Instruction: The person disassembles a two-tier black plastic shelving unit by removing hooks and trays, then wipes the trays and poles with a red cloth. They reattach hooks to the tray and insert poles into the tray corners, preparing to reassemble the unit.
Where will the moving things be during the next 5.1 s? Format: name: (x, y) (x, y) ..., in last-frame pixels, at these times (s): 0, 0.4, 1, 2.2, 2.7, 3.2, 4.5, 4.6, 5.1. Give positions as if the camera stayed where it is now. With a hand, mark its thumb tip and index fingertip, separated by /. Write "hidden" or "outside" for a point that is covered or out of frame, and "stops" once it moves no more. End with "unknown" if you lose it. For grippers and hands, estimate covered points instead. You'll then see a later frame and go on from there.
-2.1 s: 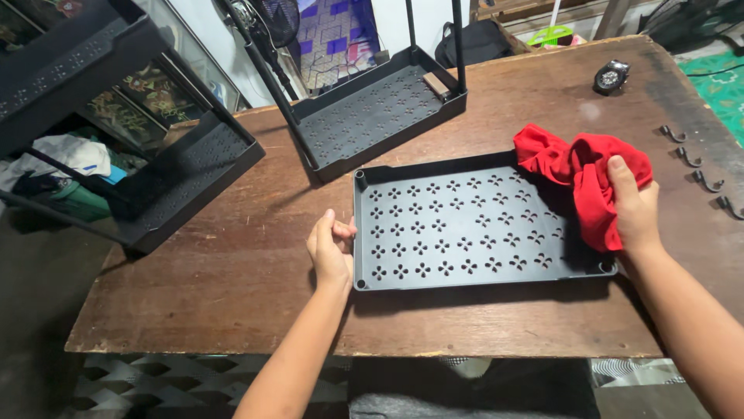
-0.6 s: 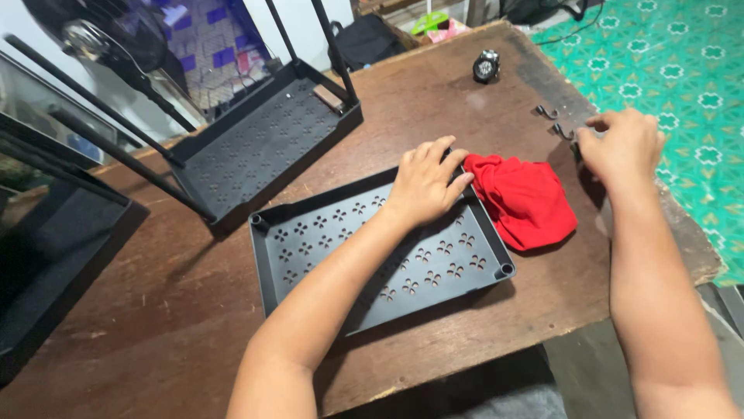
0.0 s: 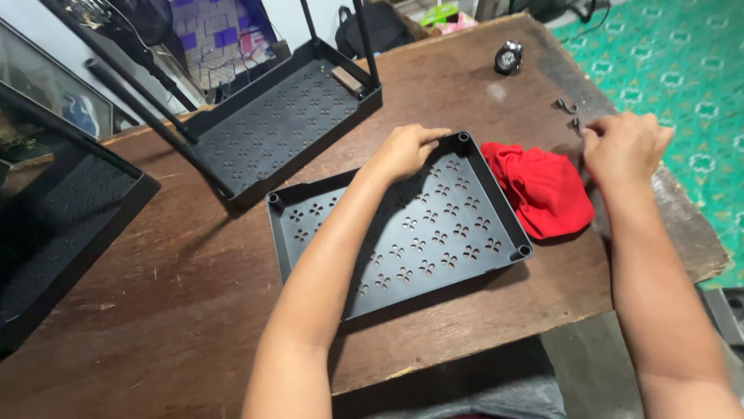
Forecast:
small black hook: (575, 123) (575, 123) (575, 123) (510, 126) (487, 129) (471, 136) (456, 136) (453, 134) (482, 138)
left hand: (437, 144)/(446, 133) (427, 145)/(441, 133) (428, 143)/(441, 136) (422, 153)/(437, 144) (427, 150)/(440, 133) (470, 145)/(465, 130) (454, 145)/(452, 128) (453, 143)/(451, 129) (479, 159)/(482, 145)
right hand: (587, 133)/(590, 131) (446, 159)/(456, 154) (478, 135)/(490, 134) (520, 136)/(523, 134) (487, 134)/(491, 122) (481, 135)/(490, 133) (470, 180)/(479, 174) (482, 152)/(483, 145) (486, 146)/(482, 131)

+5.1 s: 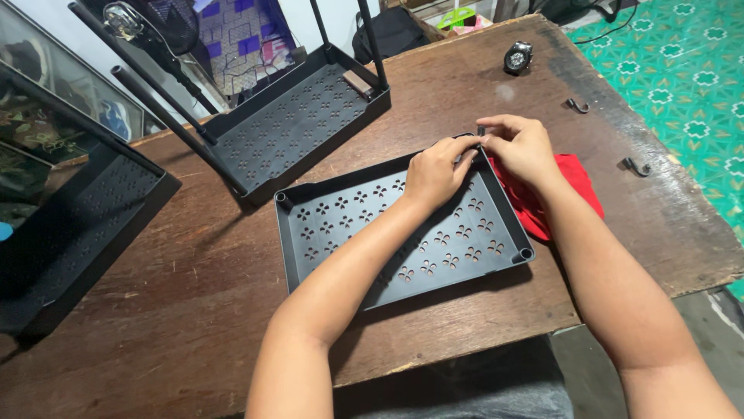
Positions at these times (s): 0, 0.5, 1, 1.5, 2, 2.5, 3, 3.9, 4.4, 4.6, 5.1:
small black hook: (480, 132) (478, 133) (489, 136) (486, 132) (478, 139) (486, 175) (487, 175) (493, 175) (494, 184) stops
small black hook: (636, 168) (636, 168) (636, 168) (636, 168) (636, 168) (636, 168) (636, 168) (626, 170) (539, 152) (490, 159) (506, 205)
left hand: (476, 154)/(479, 139) (478, 153)/(481, 139) (469, 158)/(482, 140) (479, 147)/(481, 112) (475, 152)/(483, 127) (486, 180)/(486, 166) (488, 183)/(482, 174) (483, 183)/(486, 162) (465, 154)/(464, 132) (479, 162)/(481, 145) (494, 212)/(500, 198)
right hand: (486, 140)/(481, 124) (488, 140)/(480, 128) (497, 130)/(495, 122) (501, 123)/(513, 122) (503, 150)/(502, 133) (526, 159)/(535, 146) (518, 161)/(527, 147) (621, 175)/(639, 167) (548, 157)/(544, 149) (493, 159)/(489, 151) (523, 143)/(521, 139)

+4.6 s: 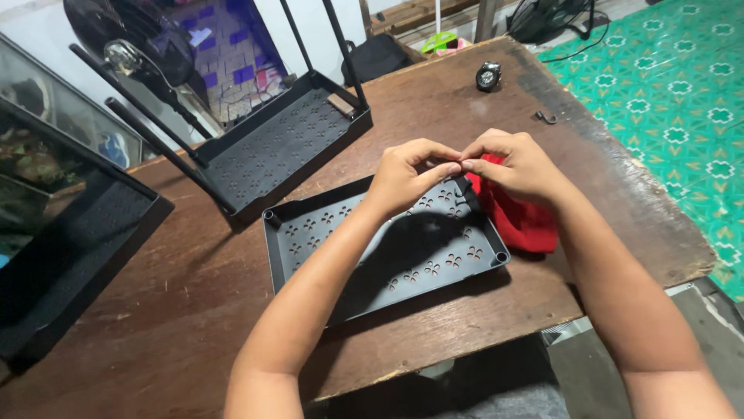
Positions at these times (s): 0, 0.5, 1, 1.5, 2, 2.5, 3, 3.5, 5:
small black hook: (463, 164) (480, 207) (483, 208) (483, 210) (483, 210) (469, 202) stops
small black hook: (545, 118) (545, 118) (545, 118) (545, 118) (545, 118) (541, 127) (534, 133) (476, 170) (485, 225)
left hand: (456, 168)/(457, 152) (475, 215)/(479, 201) (480, 220)/(483, 213) (483, 220)/(480, 217) (476, 210)/(481, 204) (443, 183)/(448, 156) (424, 172)/(432, 143) (470, 185)/(468, 168) (484, 235)/(487, 223)
right hand: (470, 165)/(466, 158) (500, 150)/(498, 147) (491, 159)/(491, 154) (487, 161)/(487, 157) (541, 119)/(540, 111) (536, 141)/(536, 119) (534, 134)/(531, 125) (486, 172)/(476, 162) (485, 171)/(489, 162)

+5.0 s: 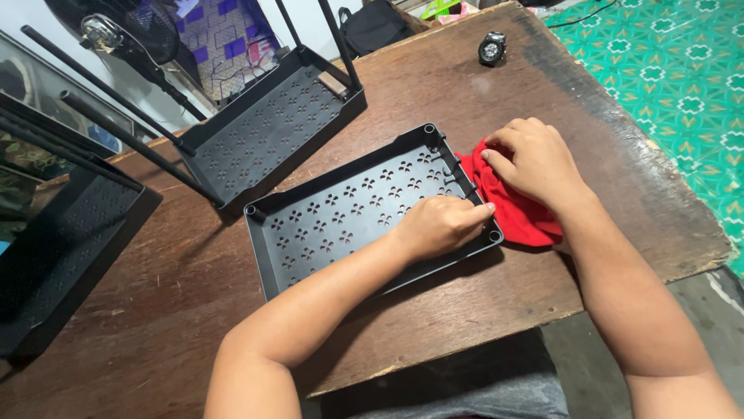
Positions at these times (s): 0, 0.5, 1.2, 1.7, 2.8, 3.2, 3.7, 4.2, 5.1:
black perforated tray: (373, 221) (373, 221) (373, 221) (373, 221) (383, 214) (383, 215) (379, 228) (389, 220) (608, 222)
red cloth: (516, 205) (516, 205) (516, 205) (516, 205) (516, 205) (516, 205) (516, 205) (546, 222) outside
left hand: (485, 225)/(488, 212) (484, 225)/(489, 212) (486, 222)/(485, 214) (479, 221)/(481, 215) (290, 152)/(287, 143) (289, 155)/(288, 147) (268, 212)/(245, 215) (278, 265)/(273, 258) (469, 145)/(479, 160)
right hand: (487, 156)/(491, 145) (486, 155)/(490, 144) (487, 154)/(493, 144) (482, 154)/(488, 144) (469, 152)/(474, 141) (467, 165)/(464, 145) (460, 171)/(470, 163) (528, 171)/(518, 157) (736, 332)/(738, 275)

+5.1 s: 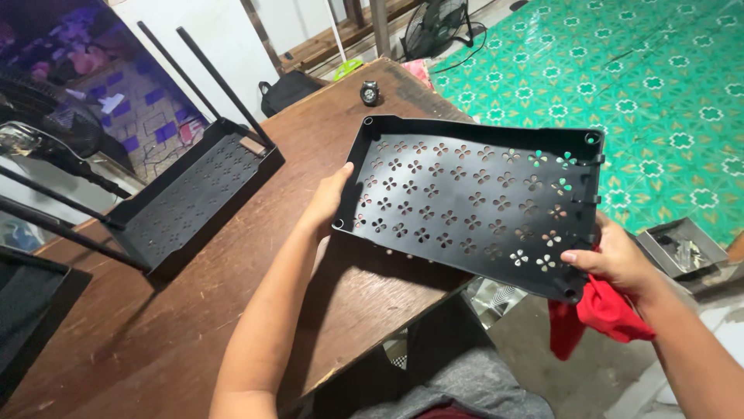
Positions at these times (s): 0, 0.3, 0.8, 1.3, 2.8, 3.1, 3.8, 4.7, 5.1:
black perforated tray: (467, 200) (461, 197) (467, 187) (466, 186) (453, 164) stops
red cloth: (598, 314) (581, 312) (548, 314) (543, 300) (274, 254) (277, 250) (254, 239) (494, 281) (511, 253)
black tray with upright poles: (195, 198) (195, 198) (195, 198) (195, 198) (178, 242) (176, 245) (169, 246) stops
black pole: (224, 87) (224, 87) (224, 87) (224, 87) (245, 127) (254, 148) (283, 105) (507, 109) (496, 115)
rose-gold lighter: (253, 147) (253, 147) (253, 147) (253, 147) (253, 147) (269, 195) (262, 197) (411, 112) (426, 109)
left hand: (348, 167)/(365, 178) (362, 155)/(364, 166) (396, 115)/(390, 119) (403, 115)/(399, 119) (185, 262)/(174, 285) (216, 209)/(218, 203) (224, 205)/(222, 198) (391, 130)/(382, 124) (407, 116)/(407, 113)
right hand: (566, 255)/(560, 214) (563, 234)/(546, 229) (522, 257)/(538, 279) (524, 245)/(520, 268) (271, 198)/(283, 192) (278, 196)/(277, 185) (272, 170)/(282, 177) (512, 203)/(498, 211) (512, 194)/(503, 203)

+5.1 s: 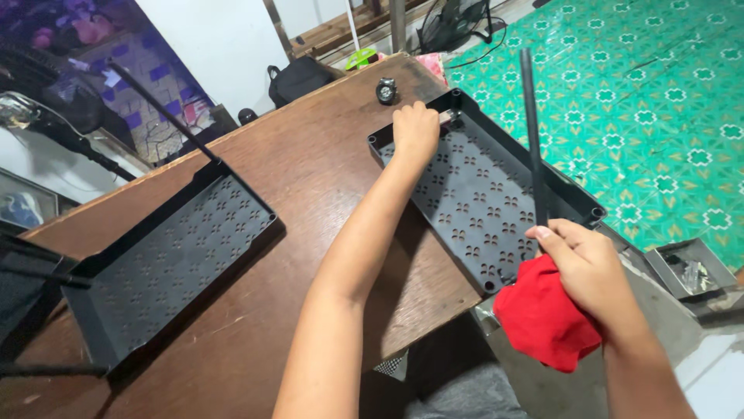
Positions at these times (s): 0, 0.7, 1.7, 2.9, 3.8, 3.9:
red cloth: (546, 314) (539, 307) (271, 239) (305, 194) (273, 201) (275, 211)
black pole: (534, 145) (504, 163) (177, 197) (262, 215) (295, 164) (296, 167)
rose-gold lighter: (445, 116) (440, 114) (400, 115) stops
left hand: (427, 125)/(427, 123) (425, 126)/(425, 119) (168, 249)/(155, 231) (190, 265)/(179, 263) (246, 246)/(242, 242) (257, 247)/(253, 242)
right hand: (542, 233)/(531, 239) (528, 232)/(524, 239) (255, 158)/(246, 161) (294, 174)/(281, 157) (283, 174)/(267, 175) (267, 197)/(261, 191)

